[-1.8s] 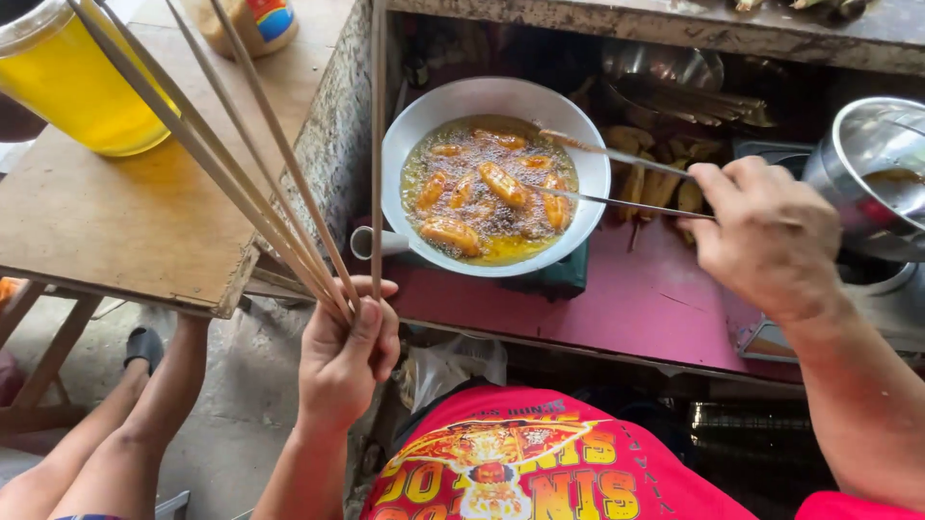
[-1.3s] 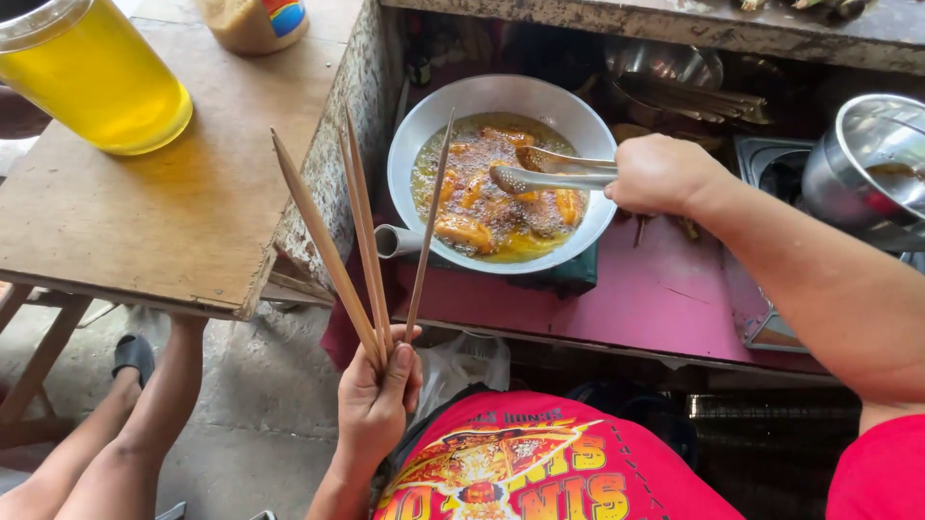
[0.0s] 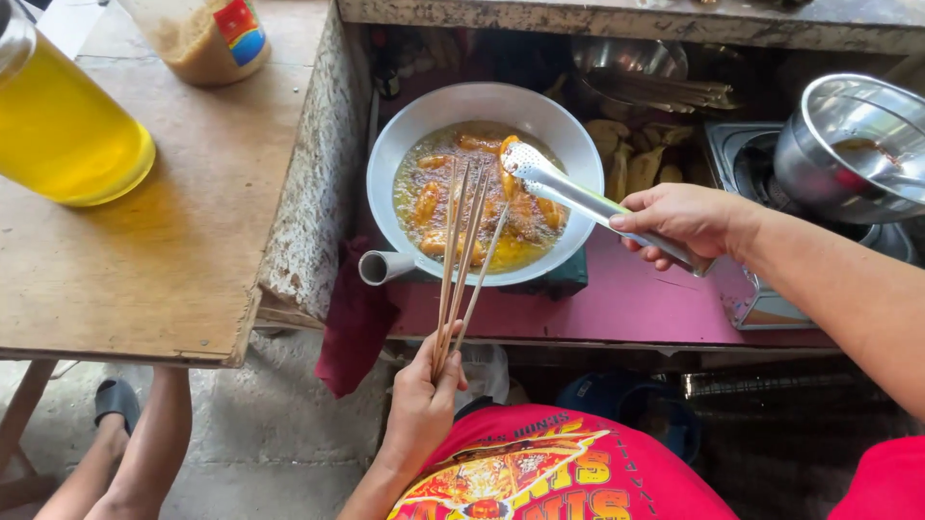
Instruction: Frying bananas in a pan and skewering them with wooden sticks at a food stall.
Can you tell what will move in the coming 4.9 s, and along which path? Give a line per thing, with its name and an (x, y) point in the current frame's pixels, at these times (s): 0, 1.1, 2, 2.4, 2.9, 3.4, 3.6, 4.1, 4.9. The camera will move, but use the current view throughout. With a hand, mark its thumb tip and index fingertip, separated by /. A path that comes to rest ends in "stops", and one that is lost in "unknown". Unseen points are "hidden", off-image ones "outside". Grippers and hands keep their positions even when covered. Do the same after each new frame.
metal tongs: (600, 207) (589, 211) (574, 229) (562, 257) (573, 240) (561, 264) (570, 258) (611, 221) (628, 169)
bunch of wooden skewers: (455, 267) (456, 266) (447, 240) (436, 205) (458, 194) (458, 175) (481, 174) (465, 178) (385, 187)
single wooden skewer: (481, 274) (480, 273) (482, 255) (483, 221) (493, 199) (492, 184) (498, 182) (499, 188) (447, 175)
fried banana: (510, 166) (507, 160) (493, 161) (486, 183) (495, 162) (487, 185) (492, 193) (491, 197) (444, 181)
left hand: (456, 356)/(461, 323) (459, 355)/(460, 319) (471, 327)/(475, 295) (470, 293)/(475, 274) (481, 284)/(490, 281) (480, 265)/(487, 268) (492, 273)/(491, 278) (472, 274)/(477, 300) (431, 285)/(447, 291)
right hand: (610, 224)/(614, 232) (602, 229)/(605, 236) (591, 265)/(588, 255) (582, 297)/(576, 284) (591, 274)/(587, 263) (585, 305)/(577, 293) (594, 296)/(586, 283) (626, 238)/(633, 254) (640, 145)/(652, 160)

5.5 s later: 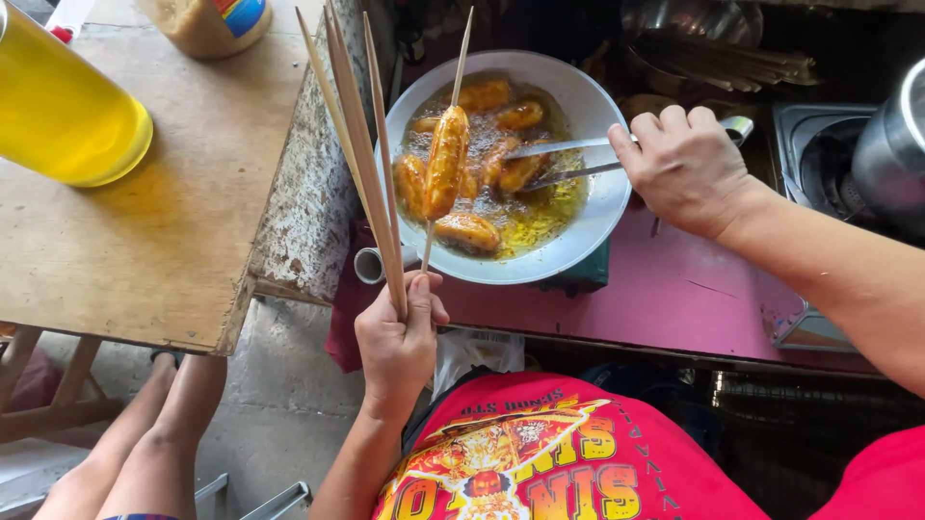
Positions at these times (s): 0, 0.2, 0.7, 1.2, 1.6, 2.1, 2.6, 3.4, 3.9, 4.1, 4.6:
metal tongs: (614, 153) (614, 165) (662, 147) (586, 236) (630, 208) (603, 206) (572, 183) (618, 180) (660, 129) (661, 122) (656, 113)
bunch of wooden skewers: (367, 166) (363, 160) (359, 173) (359, 177) (361, 180) (366, 184) (351, 191) (342, 212) (362, 205) stops
single wooden skewer: (445, 156) (447, 153) (450, 166) (449, 170) (451, 175) (453, 179) (449, 191) (435, 217) (437, 243) stops
fried banana: (445, 162) (446, 160) (448, 171) (448, 174) (450, 181) (452, 185) (446, 195) (433, 225) (437, 243) stops
fried banana: (467, 233) (467, 233) (467, 233) (467, 233) (506, 235) (508, 227) (497, 234) (494, 213) (532, 157) (533, 155) (527, 149)
fried banana: (522, 169) (529, 172) (552, 189) stops
left hand: (417, 279)/(438, 283) (417, 280)/(439, 284) (420, 293)/(440, 297) (420, 298)/(440, 301) (420, 306)/(440, 309) (422, 306)/(441, 311) (411, 316)/(429, 314) (382, 335)/(404, 327) (364, 328)/(385, 342) stops
right hand: (643, 149)/(615, 126) (641, 177)/(635, 144) (701, 171)/(709, 141) (630, 244)/(605, 216) (652, 208)/(667, 217) (637, 204)/(636, 203) (631, 151)/(644, 153) (666, 166)/(646, 164) (716, 111)/(688, 107) (709, 101)/(686, 100) (702, 89)/(682, 90)

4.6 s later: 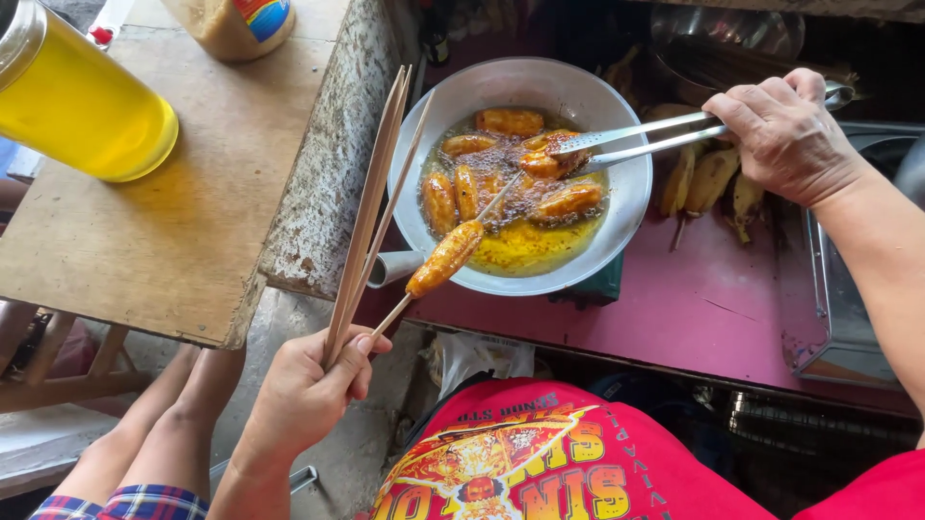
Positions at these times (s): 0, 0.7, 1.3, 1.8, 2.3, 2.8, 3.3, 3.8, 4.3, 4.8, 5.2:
metal tongs: (682, 130) (686, 128) (694, 124) (697, 122) (701, 124) (703, 121) (691, 126) (686, 110) (633, 231) (610, 237) (599, 244)
bunch of wooden skewers: (371, 217) (368, 222) (366, 228) (365, 230) (363, 240) (372, 247) (374, 240) (373, 243) (391, 204) (430, 203) (428, 193)
single wooden skewer: (445, 259) (445, 264) (445, 269) (445, 271) (447, 280) (451, 281) (463, 272) (485, 246) (468, 205) (489, 208) (489, 207)
fried banana: (445, 259) (445, 264) (445, 269) (445, 271) (447, 280) (451, 281) (466, 268) (485, 244) (467, 198) (489, 207) (488, 209)
fried banana: (545, 163) (545, 166) (549, 168) (549, 169) (541, 184) (530, 194) (515, 199) (525, 175) (480, 118) (510, 114) (511, 110)
left hand: (366, 339)/(386, 353) (364, 347)/(385, 361) (363, 352)/(384, 366) (363, 354)/(383, 369) (361, 361)/(381, 379) (368, 365)/(387, 381) (396, 355)/(413, 369) (434, 330)/(454, 341) (447, 293)/(463, 300) (469, 296)/(484, 305) (465, 285)/(483, 294)
right hand: (733, 108)/(712, 108) (733, 108)/(715, 106) (737, 106)/(720, 101) (740, 108)/(721, 99) (748, 91)/(720, 97) (752, 80)/(721, 91) (736, 85)/(701, 97) (731, 82)/(689, 72) (676, 263)/(651, 245) (642, 265)/(636, 276) (632, 273)/(615, 259)

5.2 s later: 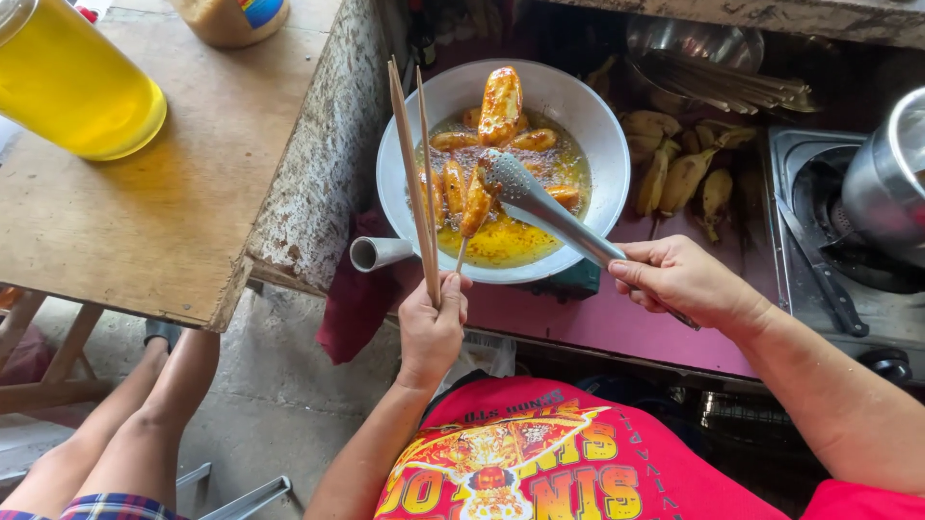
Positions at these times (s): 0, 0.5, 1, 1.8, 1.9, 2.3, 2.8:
metal tongs: (581, 238) (584, 242) (604, 237) (606, 162) (602, 164) (591, 178) (602, 181)
bunch of wooden skewers: (418, 185) (424, 174) (405, 181) (427, 203) (425, 204) (433, 202) (380, 202)
fried banana: (476, 202) (481, 204) (477, 200) (482, 223) (480, 223) (481, 223) (475, 218)
fried banana: (500, 105) (508, 101) (504, 102) (516, 127) (514, 128) (507, 143) (504, 137)
left hand: (453, 276)/(471, 285) (458, 270)/(475, 280) (453, 275)/(466, 285) (450, 295)/(461, 308) (447, 296)/(459, 307) (451, 292)/(462, 305) (444, 289)/(458, 303)
right hand: (613, 265)/(596, 253) (618, 272)/(599, 268) (639, 260)/(632, 276) (637, 193)/(627, 204) (633, 198)/(624, 212) (626, 221)/(605, 211) (631, 211)/(627, 227)

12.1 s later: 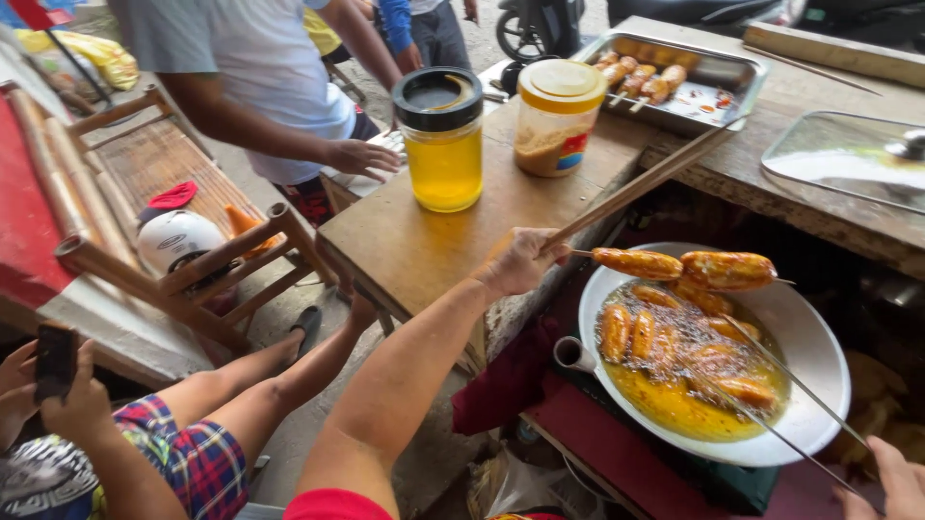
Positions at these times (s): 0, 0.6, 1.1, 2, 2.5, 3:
metal tongs: (809, 430) (824, 431) (829, 454) (814, 461) (862, 448) (893, 478)
bunch of wooden skewers: (636, 188) (607, 168) (655, 52) (708, 47) (691, 99) (537, 154)
single wooden skewer: (672, 267) (677, 242) (740, 80) (725, 107) (745, 107) hidden
fried banana: (637, 263) (642, 240) (723, 89) (723, 106) (748, 106) hidden
fried banana: (727, 269) (735, 238) (795, 54) (751, 86) (771, 87) hidden
left hand: (568, 249)/(560, 265) (562, 236)/(556, 254) (640, 119)/(650, 138) (679, 144)/(674, 129) (655, 163)/(645, 177) (548, 191)/(541, 205)
right hand: (837, 488)/(871, 436) (857, 505)/(894, 446) outside/(912, 469) outside/(899, 479) outside outside/(923, 465)

